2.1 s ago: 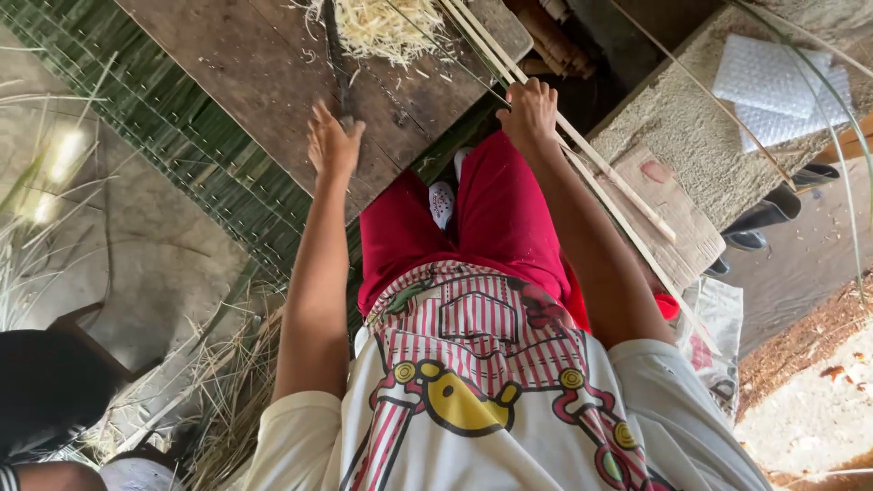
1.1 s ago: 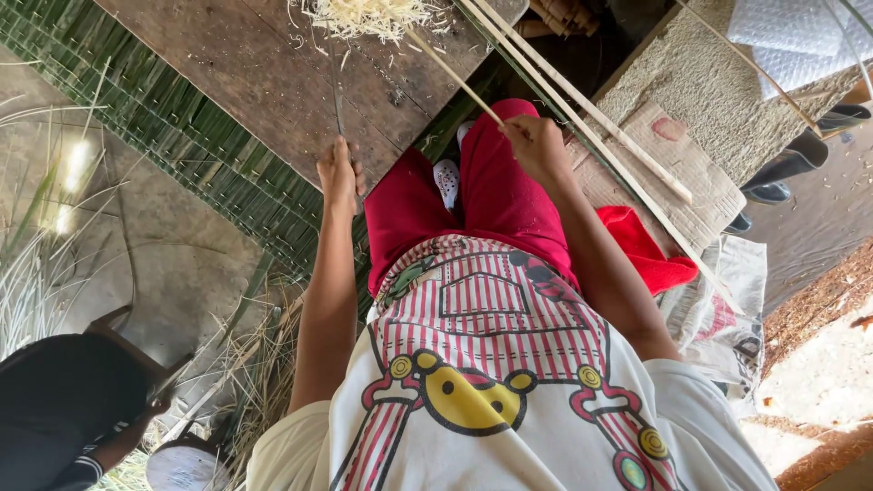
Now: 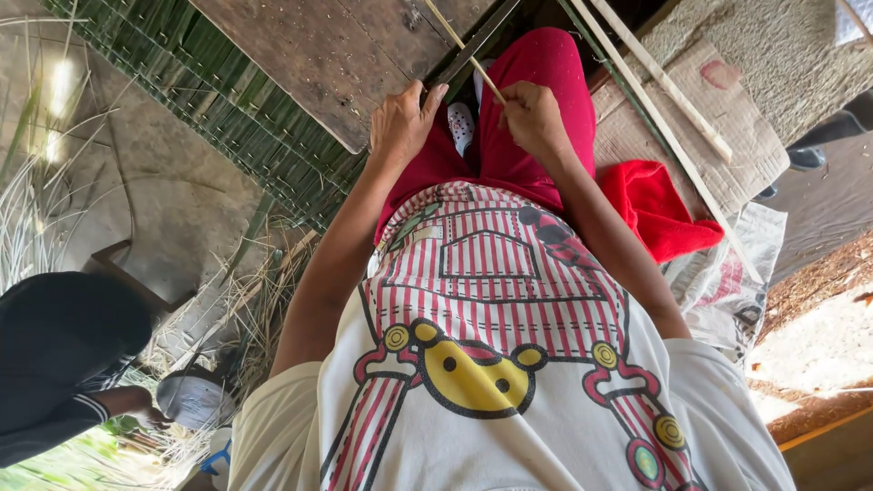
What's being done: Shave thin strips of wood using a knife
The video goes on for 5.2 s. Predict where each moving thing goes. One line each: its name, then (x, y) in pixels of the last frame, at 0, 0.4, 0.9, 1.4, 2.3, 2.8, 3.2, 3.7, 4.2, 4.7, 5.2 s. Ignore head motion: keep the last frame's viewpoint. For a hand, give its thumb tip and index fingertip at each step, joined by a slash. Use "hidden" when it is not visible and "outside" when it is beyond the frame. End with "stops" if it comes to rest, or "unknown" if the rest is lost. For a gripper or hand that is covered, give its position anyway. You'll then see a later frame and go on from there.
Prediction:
long knife with wooden handle: (467, 52) (468, 62) (465, 66) (460, 57) (447, 46) (435, 43) (381, 42) (446, 51) (346, 46) (435, 51) (432, 52)
left hand: (441, 87)/(414, 110) (443, 90)/(420, 112) (448, 87)/(420, 111) (452, 72)/(425, 95) (443, 59)/(410, 88) (428, 51)/(403, 79) (403, 33)/(392, 40) (436, 62)/(403, 91) (369, 30)/(359, 35) (424, 71)/(400, 110) (419, 71)/(401, 109)
right hand: (512, 109)/(497, 107) (498, 93)/(489, 96) (490, 75)/(482, 84) (489, 62)/(484, 70) (480, 52)/(471, 66) (476, 57)/(468, 70) (474, 59)/(465, 71) (474, 53)/(467, 66) (475, 55)/(466, 69) (482, 68)/(471, 68) (477, 40)/(471, 46)

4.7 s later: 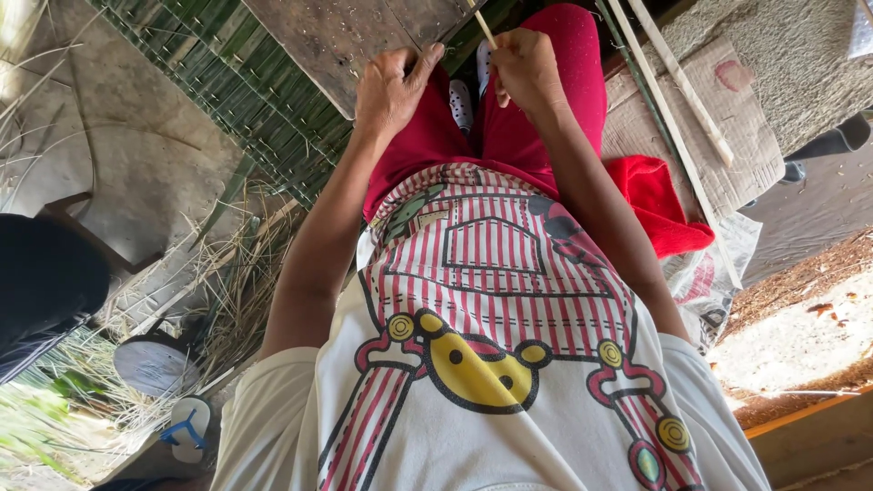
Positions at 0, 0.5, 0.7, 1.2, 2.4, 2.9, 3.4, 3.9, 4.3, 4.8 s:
long knife with wooden handle: (452, 30) (448, 31) (446, 29) (448, 27) (441, 23) (411, 14) (423, 22) (341, 6) (412, 9) (405, 7)
thin bamboo strip: (482, 22) (482, 12) (479, 10) (480, 12) (476, 14) (464, 15) (470, 14) (455, 17) (462, 17) (463, 18)
left hand: (438, 51)/(408, 91) (431, 51)/(409, 89) (426, 45)/(401, 85) (432, 42)/(401, 77) (424, 35)/(389, 71) (411, 21)/(383, 53) (418, 30)/(389, 61) outside/(357, 15) (402, 27)/(372, 60) (396, 14)/(363, 47)
right hand: (497, 54)/(486, 52) (494, 22)/(488, 29) (487, 21)/(479, 23) (487, 24)/(473, 21) (488, 26)/(471, 23) (480, 32)/(469, 35) (484, 32)/(470, 29) (476, 41)/(463, 42) stops

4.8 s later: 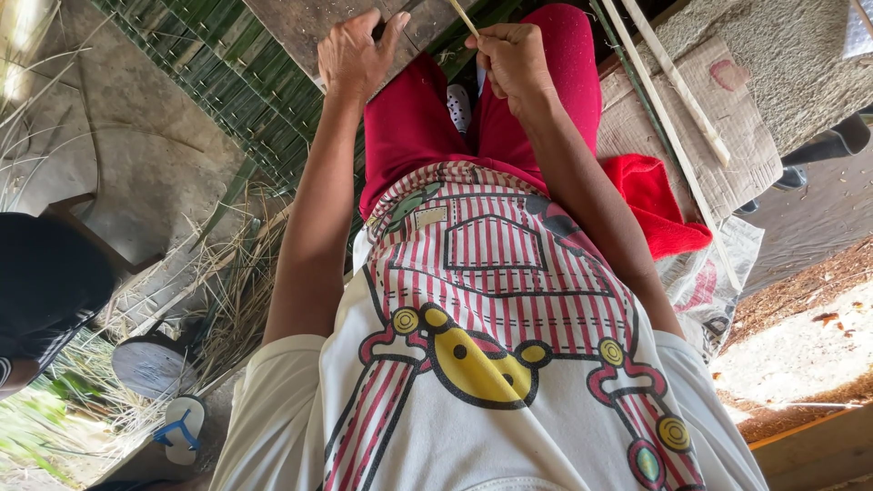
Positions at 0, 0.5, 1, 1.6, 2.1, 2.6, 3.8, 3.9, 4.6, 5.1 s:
long knife with wooden handle: (406, 5) (415, 10) (412, 23) (357, 9) (359, 6) (407, 4) outside outside outside outside
thin bamboo strip: (464, 16) (459, 19) (458, 30) (456, 29) (444, 38) (448, 32) (458, 30) (463, 34) (469, 54) (475, 46)
left hand: (397, 13)/(365, 45) (400, 25)/(367, 58) (390, 32)/(363, 64) (362, 19)/(343, 58) (369, 15)/(371, 55) (423, 31)/(421, 53) outside outside outside outside
right hand: (477, 37)/(467, 44) (478, 46)/(467, 49) (479, 57)/(466, 59) (478, 64)/(467, 67) (473, 70)/(461, 74) (482, 76)/(471, 76) (512, 82)/(503, 79) (517, 83)/(506, 79) (510, 90)/(498, 87) (519, 90)/(508, 87)

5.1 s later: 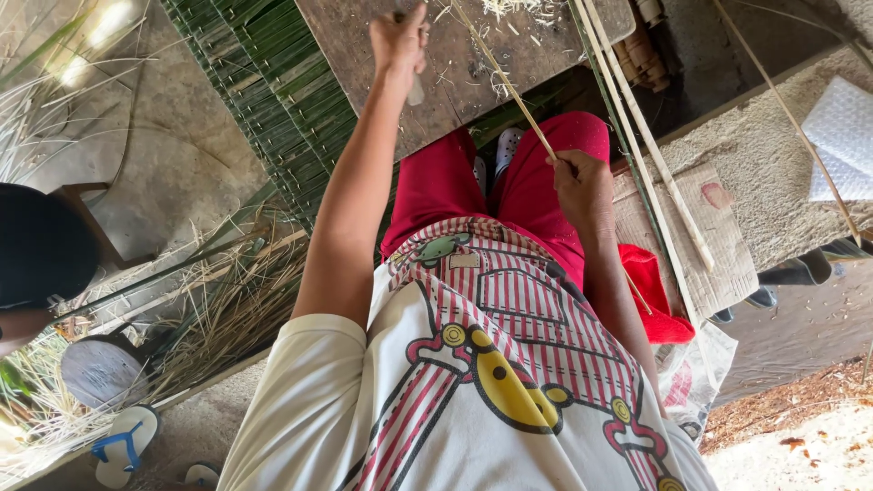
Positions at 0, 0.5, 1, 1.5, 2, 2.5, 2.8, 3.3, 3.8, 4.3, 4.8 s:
long knife with wooden handle: (400, 11) (496, 34) (403, 15) (447, 28) (456, 24) (412, 17) (431, 19) (421, 23) (413, 26) (445, 23) (429, 17)
thin bamboo strip: (529, 119) (532, 125) (536, 121) (540, 122) (539, 136) (541, 136) (542, 138) (539, 145) (576, 140) (572, 150) (592, 165)
left hand: (428, 11)/(430, 33) (505, 68)/(493, 88) (436, 15)/(434, 27) (459, 45)/(446, 19) (470, 35)/(478, 52) outside/(441, 11) (452, 5)/outside (433, 10)/(441, 11) (437, 7)/outside (477, 24)/(478, 33) (453, 13)/(460, 22)
right hand: (559, 162)/(549, 158) (554, 156)/(544, 153) (559, 160)/(551, 158) (563, 160)/(554, 157) (564, 169)/(549, 172) (570, 175)/(557, 176) (567, 175)/(556, 172) (567, 180)/(557, 174) (596, 174)/(594, 158) (603, 190)/(603, 170) (709, 279)/(709, 265)

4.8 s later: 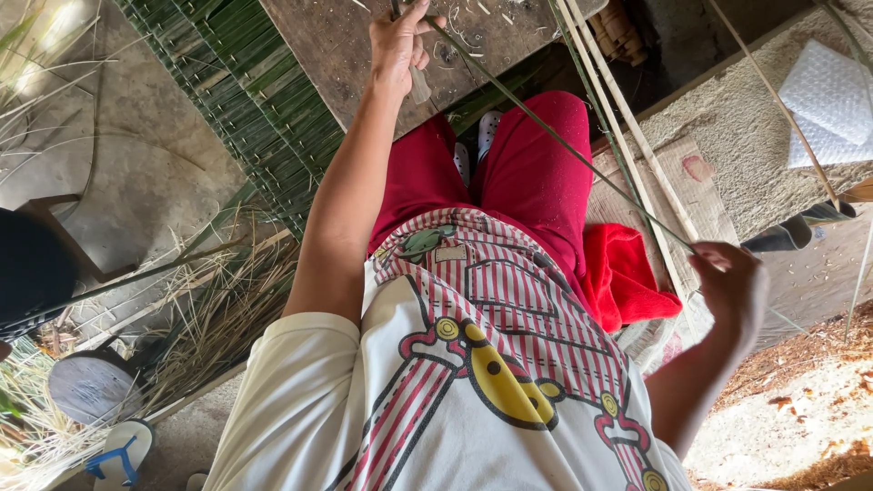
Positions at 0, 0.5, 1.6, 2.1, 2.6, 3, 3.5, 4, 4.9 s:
long knife with wooden handle: (397, 8) (373, 8) (427, 28) (462, 34) (538, 64) (544, 87) (488, 65) (465, 32) (470, 43)
thin bamboo strip: (573, 151) (582, 165) (530, 131) (582, 166) (630, 208) (630, 196) (645, 218) (636, 233) (623, 217)
left hand: (421, 2)/(430, 12) outside/(407, 6) (461, 58)/(462, 58) (473, 79)/(482, 66) (493, 121)/(495, 77) (497, 134)/(492, 97) (499, 113)/(498, 97) (481, 91)/(479, 106) (476, 91)/(478, 88)
right hand: (694, 259)/(693, 246) (796, 334)/(798, 320) (530, 143)/(530, 126) (510, 91)/(508, 68) (529, 107)/(518, 96) (533, 112)/(526, 103) (531, 137)/(519, 122) (514, 129)/(499, 117) (504, 109)/(495, 109)

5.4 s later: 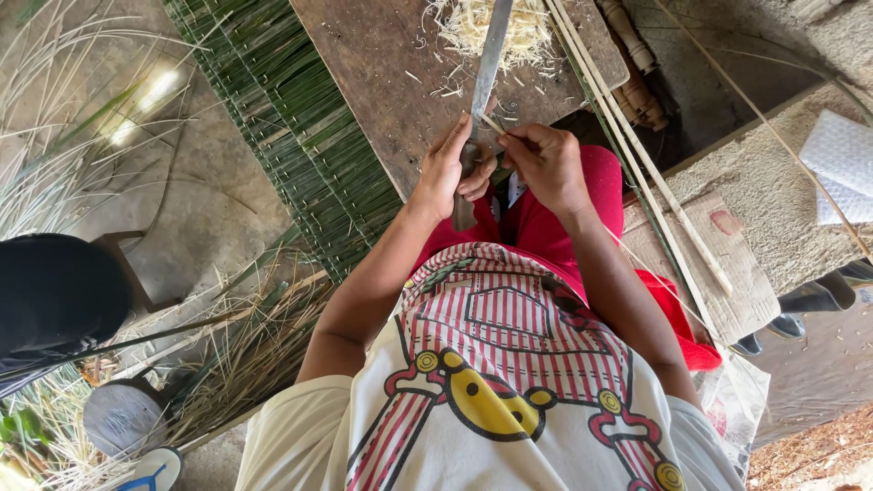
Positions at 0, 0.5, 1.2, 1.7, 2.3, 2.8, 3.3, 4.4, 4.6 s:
long knife with wooden handle: (484, 85) (499, 85) (542, 116) (532, 121) (529, 125) (529, 130) (521, 131) (530, 105) (515, 97)
thin bamboo strip: (630, 254) (642, 252) (655, 280) (659, 287) (654, 289) (651, 288) (650, 291) (657, 271) (656, 284)
left hand: (464, 109)/(490, 114) (469, 134)/(483, 108) (496, 161)/(485, 104) (500, 162)/(473, 103) (496, 167)/(471, 109) (497, 168)/(473, 112) (495, 164)/(478, 100) (499, 152)/(502, 113) (494, 140)/(491, 103)
right hand: (507, 139)/(501, 138) (547, 112)/(534, 112) (521, 152)/(518, 154) (512, 155)/(514, 155) (507, 158)/(499, 139) (506, 158)/(501, 140) (509, 157)/(504, 150) (516, 140)/(530, 158) (522, 120)/(529, 141)

